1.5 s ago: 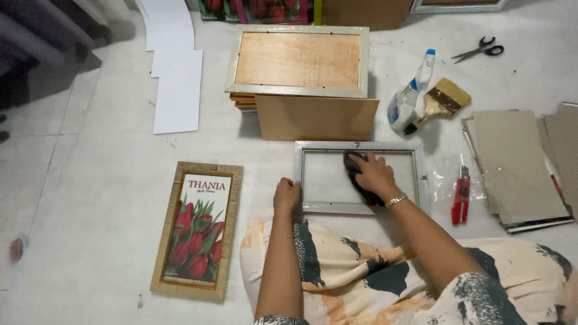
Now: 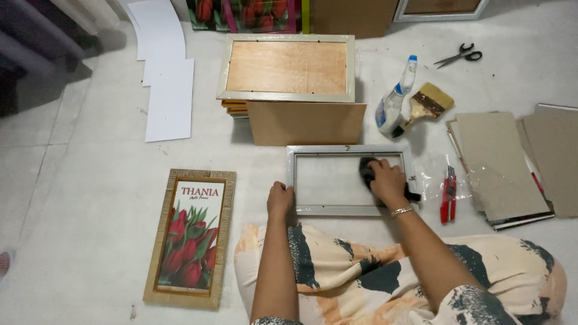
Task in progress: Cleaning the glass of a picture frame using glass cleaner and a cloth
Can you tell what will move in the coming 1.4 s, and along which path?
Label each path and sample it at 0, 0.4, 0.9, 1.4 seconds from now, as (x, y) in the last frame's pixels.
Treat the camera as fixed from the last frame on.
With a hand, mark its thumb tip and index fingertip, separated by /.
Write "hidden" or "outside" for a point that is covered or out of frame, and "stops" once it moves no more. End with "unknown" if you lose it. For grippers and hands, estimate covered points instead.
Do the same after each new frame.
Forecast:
black cleaning cloth: (375, 175) (310, 193) (381, 189) (309, 191)
right hand: (376, 183)/(371, 165) (319, 204)/(303, 191) (395, 195)/(373, 184) (307, 192)/(301, 192)

